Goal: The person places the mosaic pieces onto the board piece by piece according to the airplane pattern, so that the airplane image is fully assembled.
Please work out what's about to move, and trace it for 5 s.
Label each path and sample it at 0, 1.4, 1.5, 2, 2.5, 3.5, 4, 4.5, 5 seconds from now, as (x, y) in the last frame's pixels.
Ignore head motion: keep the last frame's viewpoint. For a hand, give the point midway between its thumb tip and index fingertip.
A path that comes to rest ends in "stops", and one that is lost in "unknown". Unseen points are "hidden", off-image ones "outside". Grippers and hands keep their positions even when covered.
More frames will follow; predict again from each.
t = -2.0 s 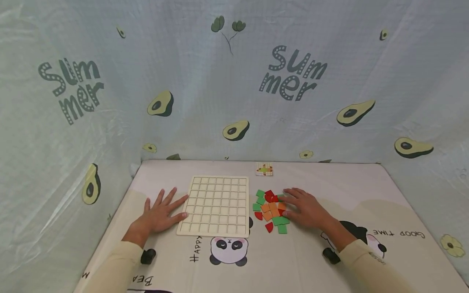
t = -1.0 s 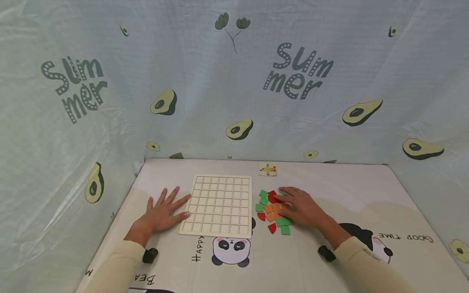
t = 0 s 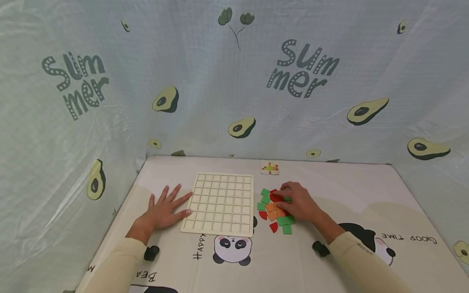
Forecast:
red quarter-circle mosaic tile: (288, 213) (288, 213) (288, 213) (287, 213) (287, 213) (281, 206) (274, 202) (266, 199) (262, 197)
right hand: (272, 199) (286, 211) (286, 212) (281, 214) (282, 214) (276, 208) (268, 204) (260, 201) (255, 198)

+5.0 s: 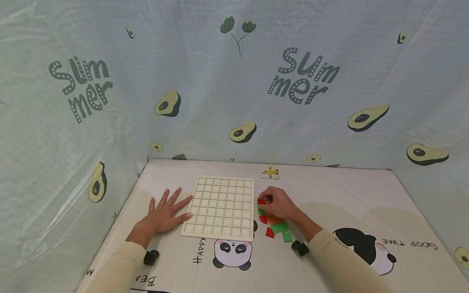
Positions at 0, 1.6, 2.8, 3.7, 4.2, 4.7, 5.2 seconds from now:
red quarter-circle mosaic tile: (262, 202) (250, 197) stops
right hand: (255, 203) (244, 199) (241, 197) (241, 198) (248, 198) (265, 209) (269, 212)

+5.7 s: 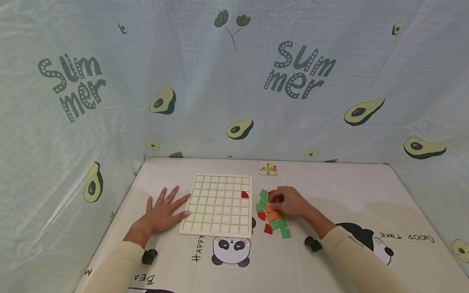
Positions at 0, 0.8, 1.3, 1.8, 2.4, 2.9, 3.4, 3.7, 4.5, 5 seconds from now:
orange square mosaic tile: (275, 207) (277, 206) (275, 205) (270, 205) (265, 204) (261, 204) (257, 203) (254, 203) (250, 203) (247, 202)
right hand: (268, 205) (275, 208) (274, 207) (267, 206) (261, 206) (258, 205) (253, 205) (251, 204) (248, 204) (245, 203)

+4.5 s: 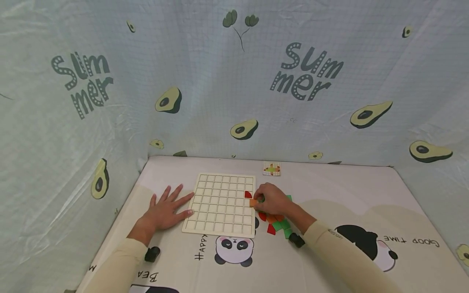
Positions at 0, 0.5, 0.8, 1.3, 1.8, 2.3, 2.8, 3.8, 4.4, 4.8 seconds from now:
right hand: (251, 204) (248, 203) (247, 204) (245, 204) (259, 203) (280, 209) (273, 222) (269, 211) (281, 199) (277, 195)

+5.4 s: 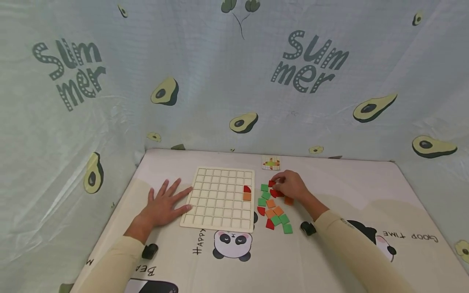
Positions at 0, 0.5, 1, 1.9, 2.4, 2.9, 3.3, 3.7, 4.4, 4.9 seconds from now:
red quarter-circle mosaic tile: (272, 184) (271, 184) (270, 184) (269, 188) (263, 194) (257, 199) (253, 202) (249, 203) stops
right hand: (270, 183) (266, 185) (265, 186) (263, 190) (257, 196) (252, 202) (248, 204) (245, 206) stops

